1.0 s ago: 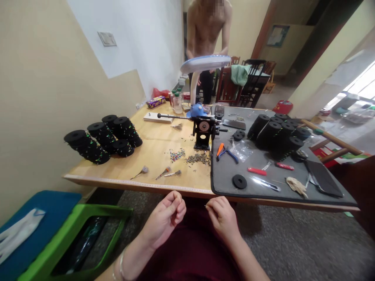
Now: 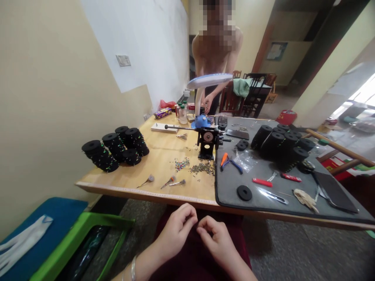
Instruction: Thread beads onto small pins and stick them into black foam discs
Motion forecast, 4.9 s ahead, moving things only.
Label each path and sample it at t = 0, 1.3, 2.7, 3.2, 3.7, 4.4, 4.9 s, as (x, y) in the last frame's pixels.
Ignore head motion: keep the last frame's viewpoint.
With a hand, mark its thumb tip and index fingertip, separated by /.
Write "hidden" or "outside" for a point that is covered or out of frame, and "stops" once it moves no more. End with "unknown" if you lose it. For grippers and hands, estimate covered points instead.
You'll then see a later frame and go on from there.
white-stemmed bundle of fine pins: (179, 183) (197, 226) (193, 226) stops
left hand: (196, 216)/(195, 225) (201, 224)/(196, 227) (199, 223)/(196, 226) (200, 225)/(195, 227) (200, 225)/(197, 228) (202, 230)/(198, 230) (198, 234)/(198, 232)
right hand: (199, 229)/(200, 235) (199, 220)/(203, 228) (197, 229)/(201, 238) (197, 231)/(201, 238) (198, 225)/(202, 234) (205, 219)/(208, 227) (204, 221)/(208, 229)

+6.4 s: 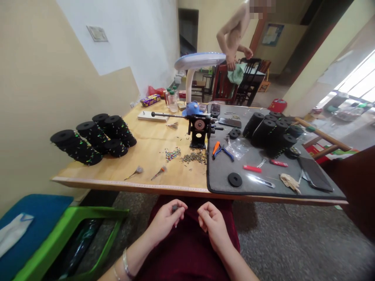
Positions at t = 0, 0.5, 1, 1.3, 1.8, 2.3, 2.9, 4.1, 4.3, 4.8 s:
white-stemmed bundle of fine pins: (175, 210) (177, 206) (179, 205) (181, 202) (183, 171) stops
orange-banded bundle of fine pins: (161, 171) (161, 171) (161, 171) (161, 171) (160, 173) (159, 174) (185, 210) (178, 209) (178, 209) (181, 211)
left hand: (187, 208)/(187, 209) (190, 201)/(188, 208) (191, 203)/(189, 210) (189, 201)/(189, 207) (179, 171)/(180, 162) (163, 178)/(165, 174) (190, 213)/(187, 215) stops
right hand: (199, 208)/(201, 214) (196, 212)/(196, 218) (190, 206)/(190, 201) (190, 208)/(195, 213) (202, 200)/(204, 207) (201, 203)/(202, 209) (189, 207)/(193, 214) (188, 214)/(191, 222) (187, 214)/(191, 222) (189, 209)/(192, 216)

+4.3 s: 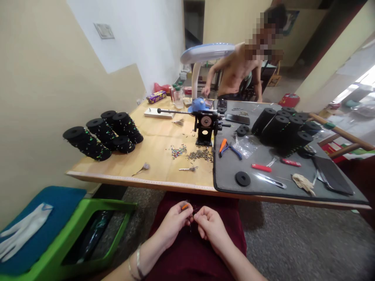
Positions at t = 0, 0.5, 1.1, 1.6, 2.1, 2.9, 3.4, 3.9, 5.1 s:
white-stemmed bundle of fine pins: (189, 169) (189, 169) (189, 169) (189, 169) (189, 169) (189, 169) (189, 169) (189, 169) (195, 212)
orange-banded bundle of fine pins: (185, 207) (188, 209) (188, 210) (184, 210) (182, 206) (179, 200) (183, 196) hidden (168, 167)
right hand: (193, 212)/(197, 220) (195, 207)/(199, 215) (200, 205)/(204, 212) (196, 210)/(200, 216) (202, 214)/(206, 218) (198, 212)/(199, 215) (194, 206)/(198, 212) (207, 199)/(208, 205) (198, 206)/(203, 212)

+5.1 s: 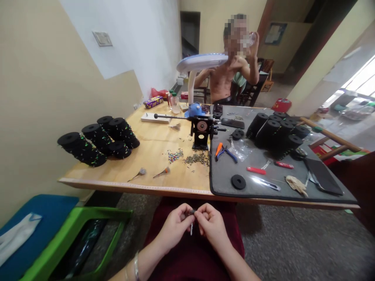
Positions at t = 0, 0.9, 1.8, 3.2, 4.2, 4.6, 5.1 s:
white-stemmed bundle of fine pins: (192, 217) (191, 217) (188, 213) (190, 215) (182, 205) (176, 211) (181, 209)
left hand: (198, 215)/(193, 217) (198, 215)/(194, 218) (195, 209)/(192, 213) (194, 217)/(194, 221) (187, 203)/(190, 205) (187, 212)/(186, 211) (194, 209)/(192, 215)
right hand: (195, 210)/(199, 217) (195, 208)/(197, 215) (194, 212)/(197, 222) (199, 207)/(202, 214) (199, 222)/(201, 223) (199, 213)/(203, 220) (193, 216)/(195, 207)

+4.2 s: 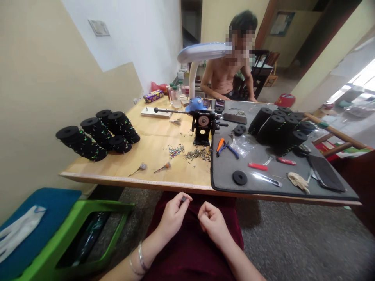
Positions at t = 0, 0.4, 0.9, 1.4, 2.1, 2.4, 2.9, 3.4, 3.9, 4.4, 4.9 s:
white-stemmed bundle of fine pins: (183, 200) (177, 205) (183, 203) (180, 202) (188, 205) (191, 209) (192, 211) (193, 211) (190, 210) (186, 204) (188, 204)
left hand: (188, 198)/(191, 200) (188, 207)/(187, 205) (195, 203)/(193, 209) (191, 202)/(190, 208) (190, 204)/(195, 198) (196, 206)/(192, 205) (198, 210)/(193, 212) (199, 209)/(194, 212) (196, 207)/(193, 210) (194, 204)/(190, 207) (193, 205)/(191, 208)
right hand: (200, 216)/(202, 218) (200, 208)/(204, 214) (195, 211)/(196, 201) (203, 205)/(203, 191) (195, 203)/(199, 210) (197, 202)/(200, 209) (194, 204)/(198, 209) (195, 204)/(198, 210) (196, 204)/(198, 211) (192, 209)/(196, 217) (193, 208)/(197, 215)

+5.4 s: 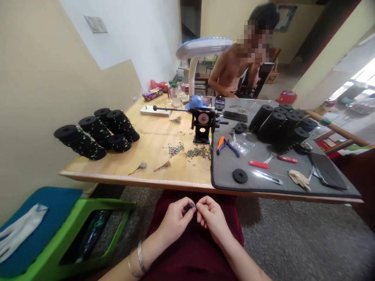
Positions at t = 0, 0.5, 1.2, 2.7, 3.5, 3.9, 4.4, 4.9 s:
white-stemmed bundle of fine pins: (192, 206) (191, 207) (185, 200) (183, 199) (182, 171) (182, 160) stops
left hand: (195, 208)/(195, 212) (196, 208)/(194, 213) (192, 200)/(194, 202) (196, 197)/(195, 204) (193, 164)/(194, 161) (205, 158)/(206, 159) (204, 160)/(205, 162) (195, 200)/(194, 198)
right hand: (196, 201)/(199, 207) (198, 200)/(201, 206) (194, 213)/(197, 215) (197, 199)/(195, 196) (212, 192)/(212, 199) (216, 193)/(215, 199) (216, 194)/(215, 199) (202, 204)/(204, 210)

